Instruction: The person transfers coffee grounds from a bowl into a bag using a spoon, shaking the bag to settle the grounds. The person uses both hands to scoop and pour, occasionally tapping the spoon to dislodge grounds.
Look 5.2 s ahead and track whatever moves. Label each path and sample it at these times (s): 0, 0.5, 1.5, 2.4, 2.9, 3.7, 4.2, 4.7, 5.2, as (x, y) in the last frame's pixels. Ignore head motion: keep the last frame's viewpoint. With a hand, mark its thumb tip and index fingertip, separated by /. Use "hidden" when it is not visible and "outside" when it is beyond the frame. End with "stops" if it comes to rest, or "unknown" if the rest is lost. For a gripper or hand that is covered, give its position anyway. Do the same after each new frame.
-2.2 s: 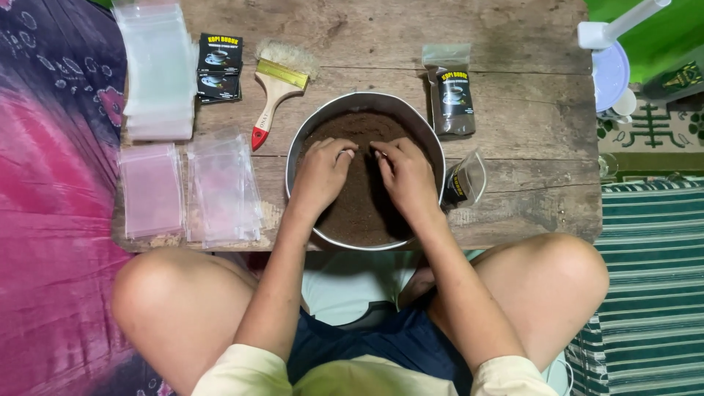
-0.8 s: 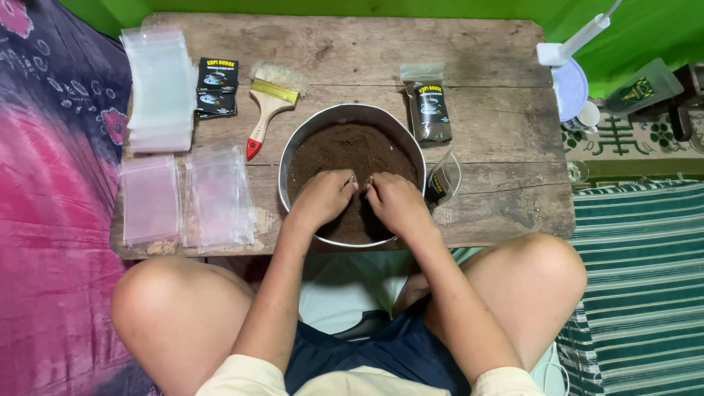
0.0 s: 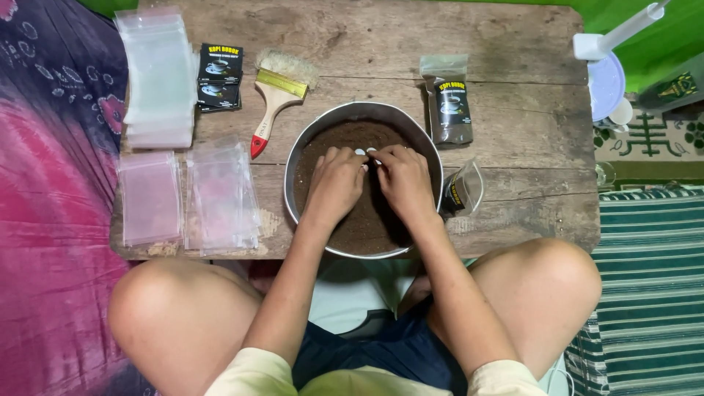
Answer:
small white spoon: (361, 156) (341, 166) (348, 163) (389, 153) (452, 159) (448, 149) (413, 146) (410, 146) (406, 147)
small metal spoon: (373, 155) (388, 171) (388, 179) (397, 173) stops
open clear coffee bag with black label: (462, 189) (462, 189) (462, 189) (462, 189) (465, 183) (467, 185) (471, 180) (473, 177) (469, 170)
left hand: (360, 168)/(367, 163) (337, 170)/(344, 169) (333, 160)/(345, 158) (373, 151)/(385, 145) (436, 155)/(449, 152) (420, 149)/(443, 146) (391, 146)/(408, 143) stops
right hand: (379, 167)/(371, 156) (393, 180)/(389, 171) (394, 185)/(387, 177) (452, 208)/(500, 150) (439, 187)/(466, 156) (443, 188)/(463, 160) (447, 183)/(471, 149) (450, 180)/(476, 141) (450, 175)/(477, 138)

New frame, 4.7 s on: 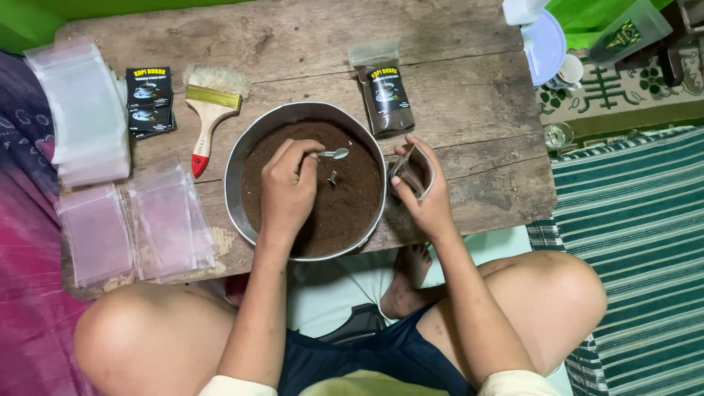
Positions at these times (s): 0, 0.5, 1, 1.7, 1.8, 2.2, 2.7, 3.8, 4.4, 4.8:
small white spoon: (332, 154) (329, 155) (325, 157) (298, 171) (290, 184) (290, 189) (299, 181) hidden hidden hidden
small metal spoon: (332, 177) (332, 177) (332, 177) (332, 177) (332, 177) (327, 176) (321, 174) (309, 195) (312, 189) (316, 193)
left hand: (310, 158)/(325, 152) (310, 158)/(325, 151) (307, 161)/(320, 155) (281, 167)/(291, 157) (276, 175)/(281, 163) (288, 191)/(296, 191) (288, 177)/(298, 177) (309, 205)/(308, 212) (285, 181)/(285, 184) (285, 198)/(291, 194)
right hand: (390, 179)/(409, 135) (391, 173)/(411, 131) (390, 175)/(410, 133) (409, 190)/(453, 115) (404, 183)/(436, 127) (319, 196)/(324, 148) (327, 176)/(322, 168) (316, 196)/(306, 188) (324, 196)/(315, 187) (322, 198)/(316, 190)

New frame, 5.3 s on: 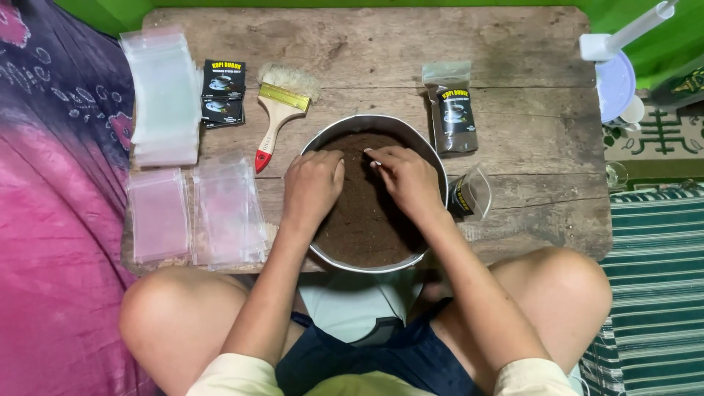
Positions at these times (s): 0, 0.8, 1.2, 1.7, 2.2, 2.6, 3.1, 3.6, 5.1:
small white spoon: hidden (352, 193) (357, 199) (362, 205) (358, 204) (355, 203) (350, 202) hidden hidden
small metal spoon: (373, 163) (379, 199) (374, 201) (378, 191) (373, 162) (378, 180) (374, 207) (373, 182) (365, 201)
left hand: (340, 161)/(342, 158) (345, 193)/(352, 193) (358, 197)/(355, 207) (358, 203)/(361, 205) (346, 155)/(347, 159) (353, 178)/(346, 188) (345, 194)/(347, 198) (346, 181)/(343, 195) (343, 185)/(341, 195)
right hand: (375, 166)/(368, 155) (388, 203)/(380, 199) (380, 209)/(379, 208) (383, 194)/(382, 191) (376, 166)/(369, 160) (376, 185)/(374, 182) (382, 207)/(381, 205) (378, 187)/(374, 181) (370, 206)/(367, 201)

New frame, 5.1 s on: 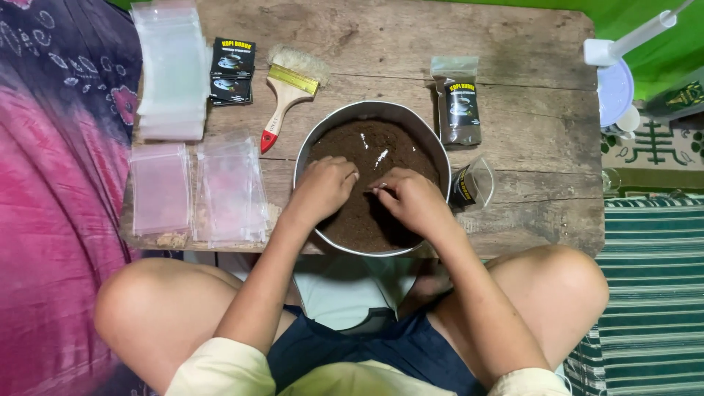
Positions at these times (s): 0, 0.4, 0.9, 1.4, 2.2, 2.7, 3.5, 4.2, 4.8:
small white spoon: hidden hidden (357, 176) (354, 169) (393, 148) (459, 152) (456, 145) (362, 189) (367, 176)
small metal spoon: (373, 190) (393, 195) (383, 183) (385, 185) (387, 181) hidden hidden hidden (381, 179)
left hand: (354, 173)/(350, 183) (344, 172)/(349, 180) (348, 164)/(358, 170) (343, 156)/(353, 161) (382, 135)/(391, 138) (452, 138)/(461, 142) (443, 139)/(455, 142) (358, 185)/(367, 187) (363, 168)/(370, 169)
right hand: (379, 194)/(376, 190) (392, 202)/(394, 200) (386, 188)/(381, 178) (385, 195)/(385, 179) (472, 185)/(511, 143) (446, 186)/(475, 145) (445, 200)/(494, 139) (390, 202)/(384, 171) (388, 184)/(384, 178)

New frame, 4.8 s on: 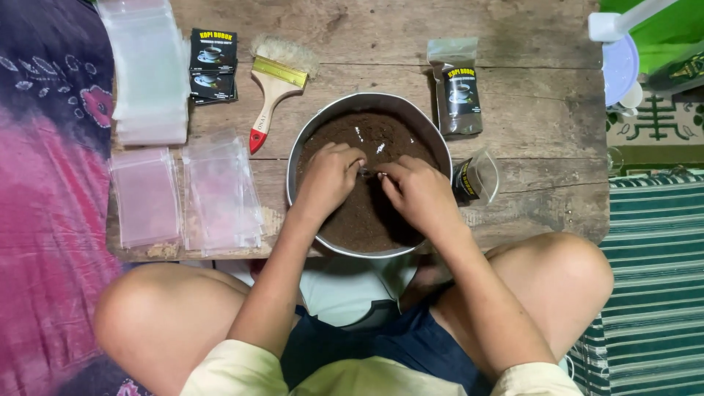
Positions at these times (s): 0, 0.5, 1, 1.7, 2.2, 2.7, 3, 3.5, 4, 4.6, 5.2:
small white spoon: (362, 171) (358, 143) (358, 193) (355, 167) (355, 168) (354, 169) (355, 176) (356, 195) (353, 147) (353, 145) (346, 169)
small metal spoon: (377, 175) (390, 139) (384, 192) (372, 168) (383, 137) (372, 171) (372, 188) (373, 190) (371, 149) (373, 150) (374, 169)
left hand: (357, 163)/(365, 163) (361, 159)/(364, 160) (354, 195)/(360, 194) (351, 163)/(360, 159) (348, 135)/(353, 132) (353, 171)/(358, 170) (346, 180)/(352, 180) (349, 183)/(356, 188) (347, 137)/(351, 142) (352, 146)/(355, 151) (334, 156)/(346, 161)
right hand: (385, 179)/(380, 173) (392, 142)/(384, 130) (385, 194)/(384, 193) (381, 174)/(382, 169) (386, 141)/(382, 133) (379, 178)/(371, 170) (379, 194)/(372, 190) (377, 193)/(382, 192) (372, 149)/(373, 147) (378, 154)/(373, 149) (380, 174)/(374, 169)

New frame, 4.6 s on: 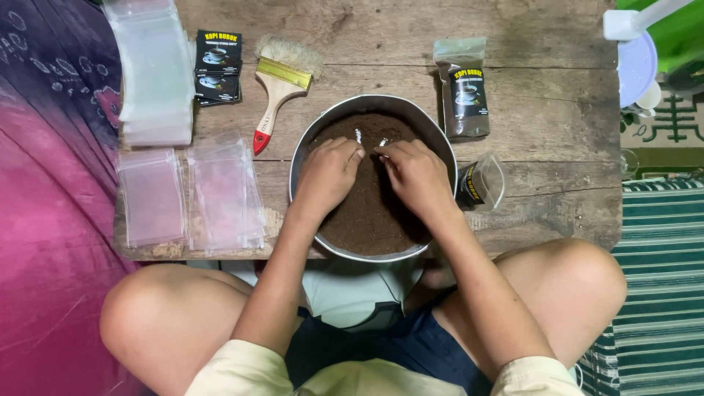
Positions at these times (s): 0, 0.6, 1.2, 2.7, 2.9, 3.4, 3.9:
small white spoon: (360, 151) (353, 174) (358, 153) (496, 164) (484, 156) (410, 180) (352, 199)
small metal spoon: (381, 155) (381, 174) (385, 163) (385, 163) (385, 163) (385, 163) (391, 165)
left hand: (358, 152)/(362, 156) (341, 161)/(352, 166) (340, 139)/(353, 140) (488, 173)/(495, 166) (469, 148)/(479, 150) (352, 174)/(353, 172) (353, 192)/(359, 197)
right hand: (385, 160)/(380, 154) (387, 179)/(381, 174) (391, 189)/(408, 135) (450, 175)/(484, 131) (451, 183)/(502, 126) (487, 178)/(520, 130) (388, 184)/(409, 136)

